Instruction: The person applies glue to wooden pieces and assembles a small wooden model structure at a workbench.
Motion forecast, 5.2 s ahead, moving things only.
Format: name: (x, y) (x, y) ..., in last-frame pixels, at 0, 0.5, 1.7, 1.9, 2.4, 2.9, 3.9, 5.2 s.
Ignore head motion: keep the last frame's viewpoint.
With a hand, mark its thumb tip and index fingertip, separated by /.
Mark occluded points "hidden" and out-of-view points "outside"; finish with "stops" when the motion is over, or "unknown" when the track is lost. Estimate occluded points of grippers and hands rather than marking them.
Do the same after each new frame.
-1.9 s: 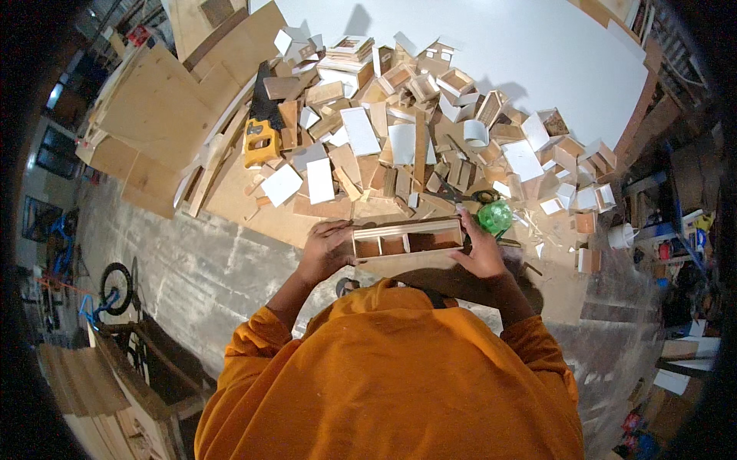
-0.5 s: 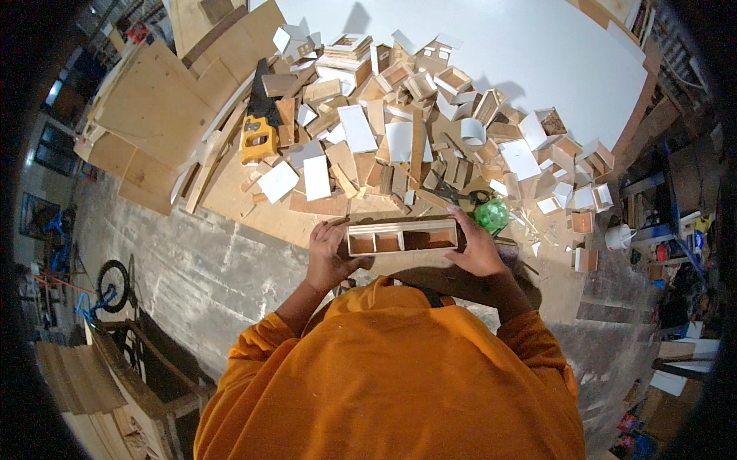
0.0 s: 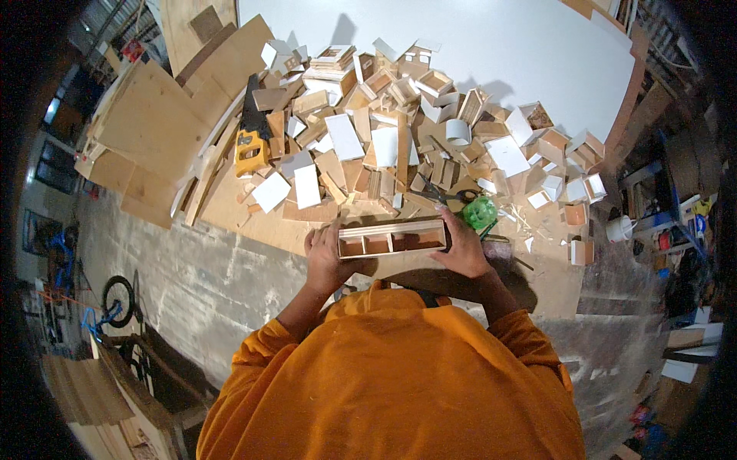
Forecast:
long wooden model shelf with compartments: (391, 239) (390, 239) (359, 244) stops
left hand: (367, 262)/(341, 218) (381, 241)/(389, 221) (356, 261)/(351, 230) (356, 266)/(351, 224) (332, 269)/(303, 223) (330, 268)/(313, 232) (344, 264)/(312, 232) (335, 268)/(312, 234)
right hand: (433, 255)/(440, 206) (426, 261)/(433, 210) (391, 257)/(384, 211) (393, 257)/(386, 211) (395, 256)/(390, 207) (400, 258)/(395, 207) (397, 258)/(408, 205) (387, 206)/(392, 160)

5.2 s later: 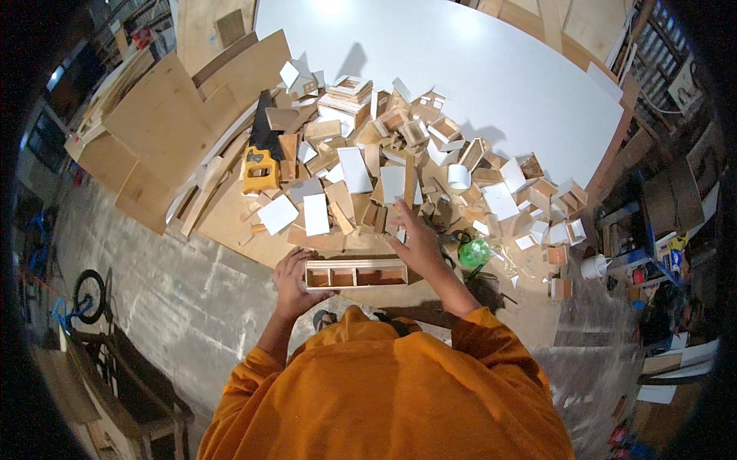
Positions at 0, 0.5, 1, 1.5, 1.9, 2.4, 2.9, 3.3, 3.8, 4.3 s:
long wooden model shelf with compartments: (356, 274) (359, 273) (354, 273) (354, 273) (345, 267) (319, 254) (332, 258) (362, 276) (362, 270) (297, 252)
left hand: (334, 294)/(314, 259) (337, 294)/(318, 259) (338, 293)/(319, 258) (340, 294)/(319, 258) (320, 279)/(308, 247) (274, 227)/(318, 224) (288, 215)/(336, 221) (341, 224)/(380, 247) (340, 243)/(376, 263) (289, 247)/(313, 250)
right hand: (390, 240)/(401, 197) (368, 231)/(380, 183) (373, 289)/(354, 243) (374, 288)/(355, 242) (383, 287)/(379, 233) (348, 303)/(372, 237) (371, 273)/(383, 231) (394, 195)/(374, 181) (422, 198)/(397, 182) (506, 269)/(505, 260)

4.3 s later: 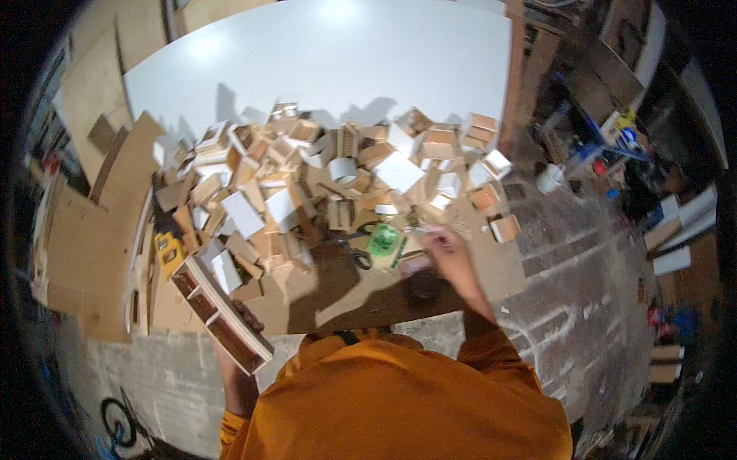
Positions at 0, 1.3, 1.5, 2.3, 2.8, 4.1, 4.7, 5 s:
long wooden model shelf with compartments: (221, 314) (190, 373) (192, 366) (187, 365) (186, 358) (171, 351) (175, 351) (176, 354)
small plywood block: hidden hidden hidden hidden hidden (194, 355) (195, 363) (203, 368)
rectangular panel, white with a bare wood back: (226, 271) (231, 268) (242, 248) (239, 238) stops
square white panel: (199, 284) (199, 284) (199, 284) (191, 294) (211, 300) stops
left hand: (212, 312)/(233, 305) (181, 376)/(202, 355) (183, 368)/(203, 351) (187, 362)/(205, 351) (188, 351)/(203, 341) (176, 333)/(193, 310) (181, 333)/(201, 316) (182, 337)/(203, 321)
right hand: (427, 240)/(424, 232) (246, 282)/(222, 246) (258, 251)/(246, 217) (205, 260)/(182, 236) (224, 263)/(215, 220) (204, 356)/(174, 317) (208, 357)/(169, 341) (215, 367)/(174, 348)

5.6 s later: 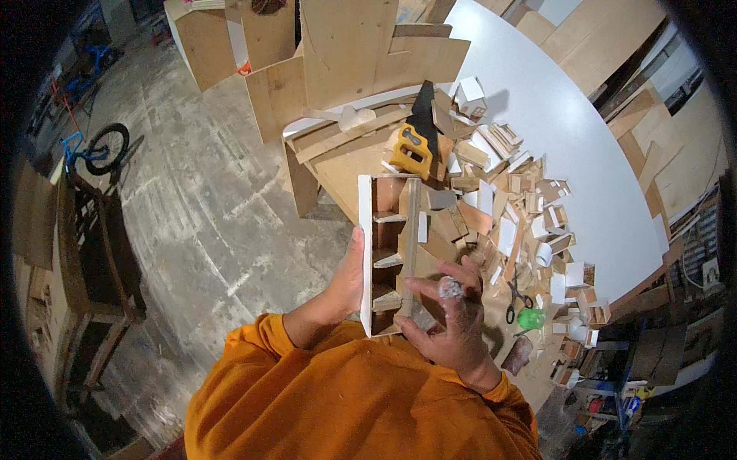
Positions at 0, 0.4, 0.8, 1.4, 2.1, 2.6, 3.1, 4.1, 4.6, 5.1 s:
long wooden model shelf with compartments: (389, 255) (455, 308) (484, 322) (461, 295) (465, 294) (484, 303) stops
small plywood block: (388, 301) (450, 352) (484, 366) (508, 325) (507, 329) (525, 354) (511, 354) hidden hidden (518, 350)
left hand: (357, 224)/(408, 220) (427, 275)/(466, 280) (464, 294)/(493, 296) (455, 274)/(467, 277) (477, 286)/(450, 282) (496, 332)/(508, 304) (496, 366)/(522, 334) (500, 371)/(524, 335) stops
right hand: (400, 317)/(430, 275) (450, 351)/(463, 331) (482, 362)/(501, 346) (514, 332)/(536, 298) (515, 331)/(510, 320) (523, 358)/(529, 350) (509, 361)/(520, 347) (514, 352)/(522, 342) stops

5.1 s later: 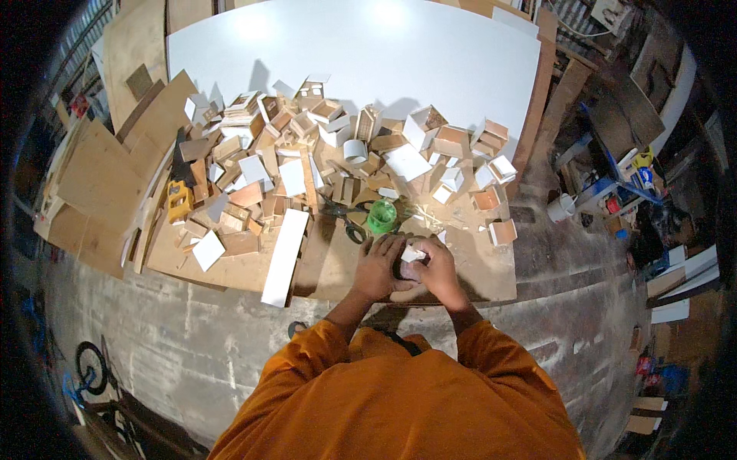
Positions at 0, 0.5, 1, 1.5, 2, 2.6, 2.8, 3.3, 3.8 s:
small plywood block: (412, 254) (411, 268) (414, 270) (411, 263) (421, 247) (411, 286) (403, 295) (377, 292) (343, 290)
left hand: (415, 286)/(403, 236) (414, 286)/(403, 236) (414, 287)/(403, 235) (412, 287)/(401, 236) (415, 284)/(398, 232) (416, 295)/(417, 265) (404, 294)/(407, 269) (390, 309)/(379, 274) (357, 308)/(345, 270)
right hand: (413, 262)/(413, 247) (417, 276)/(412, 256) (420, 274)/(414, 257) (418, 275)/(410, 257) (434, 243)/(423, 243) (425, 289)/(409, 268) (419, 291)/(399, 272) (388, 285)/(371, 273) (362, 299)/(374, 253)

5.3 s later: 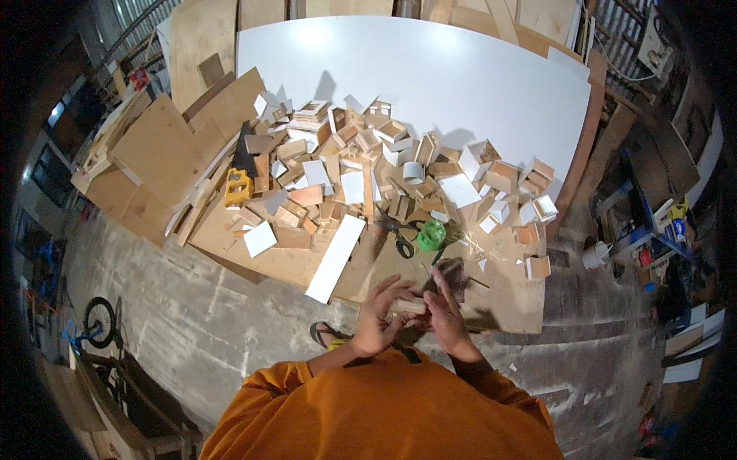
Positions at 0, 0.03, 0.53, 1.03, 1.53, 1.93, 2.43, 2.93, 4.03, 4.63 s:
small plywood block: (410, 306) (415, 308) (459, 278) (454, 275) (450, 275) (450, 263) (448, 264) (455, 265) (459, 282) (461, 274)
left hand: (410, 316)/(407, 294) (413, 317)/(412, 297) (449, 307)/(452, 265) (447, 303)/(444, 262) (445, 303)/(442, 262) (447, 303)/(439, 254) (445, 302)/(441, 256) (448, 302)/(440, 256) (454, 299)/(445, 258) (452, 296)/(445, 261)
right hand: (424, 297)/(431, 272) (427, 296)/(432, 273) (459, 285)/(471, 254) (459, 279)/(461, 257) (453, 281)/(456, 260) (452, 274)/(455, 254) (453, 270)/(453, 255) (451, 271)/(464, 248) (460, 290)/(466, 275) (462, 282)/(468, 269)

